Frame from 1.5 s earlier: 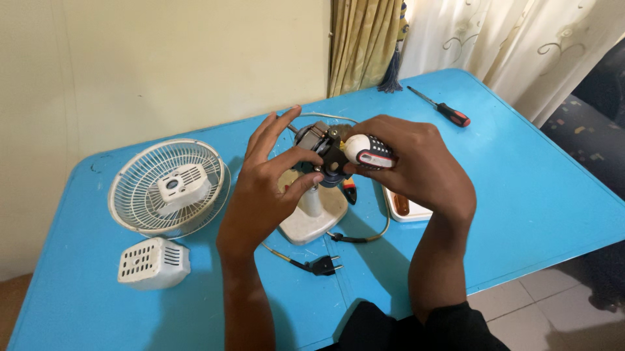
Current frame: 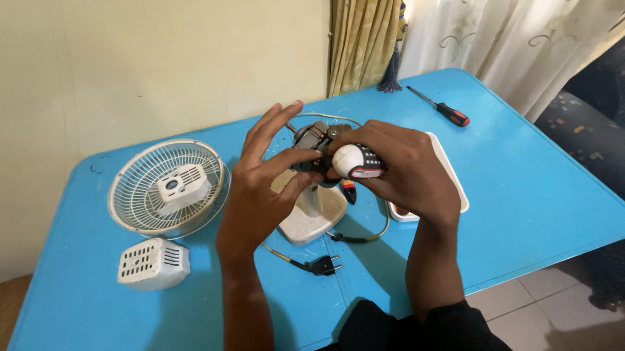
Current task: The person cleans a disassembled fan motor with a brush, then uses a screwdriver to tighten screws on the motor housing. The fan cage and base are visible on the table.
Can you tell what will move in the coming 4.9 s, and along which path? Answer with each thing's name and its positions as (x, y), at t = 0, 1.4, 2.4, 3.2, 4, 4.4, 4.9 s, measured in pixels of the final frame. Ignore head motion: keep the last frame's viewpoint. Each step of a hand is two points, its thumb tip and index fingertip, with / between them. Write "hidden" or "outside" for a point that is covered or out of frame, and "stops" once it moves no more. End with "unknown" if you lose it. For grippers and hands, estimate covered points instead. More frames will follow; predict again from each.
screwdriver with white-capped, star-patterned handle: (354, 162) (389, 158) (380, 166) (366, 154) (369, 158) (393, 149) (373, 158)
dark gearbox cover with white shaft: (321, 164) (314, 169) (312, 163) (310, 165) (312, 167) (317, 173) (328, 184)
left hand: (318, 180)/(318, 156) (315, 186)/(308, 144) (323, 183)/(306, 142) (326, 187)/(307, 144) (327, 187)/(306, 144) (330, 194)/(317, 154) (340, 209)/(328, 178)
right hand: (337, 172)/(338, 145) (345, 176)/(349, 146) (340, 177)/(340, 157) (334, 174)/(333, 141) (337, 180)/(337, 149) (343, 162)/(350, 138) (334, 173)/(337, 145)

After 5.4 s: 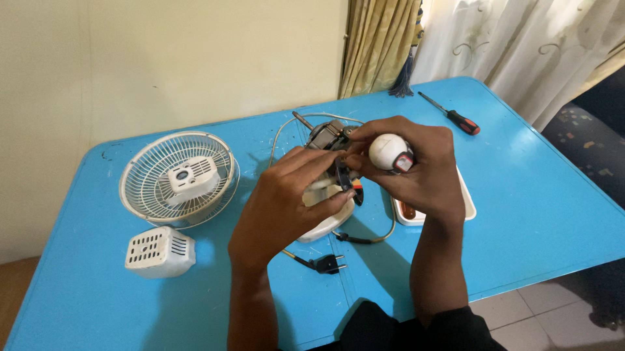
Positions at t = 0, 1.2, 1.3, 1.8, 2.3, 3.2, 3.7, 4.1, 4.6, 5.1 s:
screwdriver with white-capped, star-patterned handle: (391, 153) (384, 158) (387, 157) (396, 151) (389, 159) (393, 156) (385, 153) (398, 141) (389, 166) (394, 162)
dark gearbox cover with white shaft: (342, 175) (339, 171) (340, 170) (340, 166) (339, 171) (341, 175) (338, 171) (341, 168) (329, 171) (329, 168)
left hand: (350, 195)/(337, 157) (344, 190)/(340, 151) (344, 188)/(339, 148) (344, 184)/(339, 145) (345, 187)/(340, 148) (350, 192)/(340, 155) (346, 189)/(335, 153) (347, 187)/(337, 147) (342, 192)/(328, 144) (341, 186)/(327, 140)
right hand: (350, 165)/(357, 134) (345, 169)/(354, 140) (346, 167)/(354, 136) (352, 164)/(358, 132) (348, 170)/(352, 137) (353, 167)/(356, 138) (344, 163)/(352, 122) (356, 151)/(364, 113) (353, 182)/(353, 149) (354, 178)/(351, 146)

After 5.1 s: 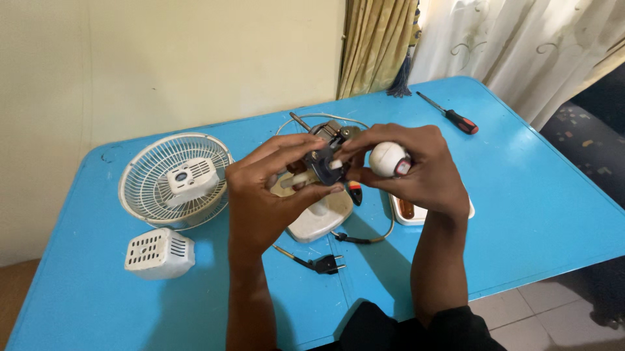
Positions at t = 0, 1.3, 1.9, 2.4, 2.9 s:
screwdriver with white-capped, star-patterned handle: (390, 160) (391, 158) (390, 156) (390, 146) (386, 153)
dark gearbox cover with white shaft: (325, 167) (318, 159) stops
right hand: (350, 177)/(347, 144) (340, 173)/(346, 137) (344, 173)/(351, 140) (346, 170)/(351, 131) (342, 177)/(344, 138)

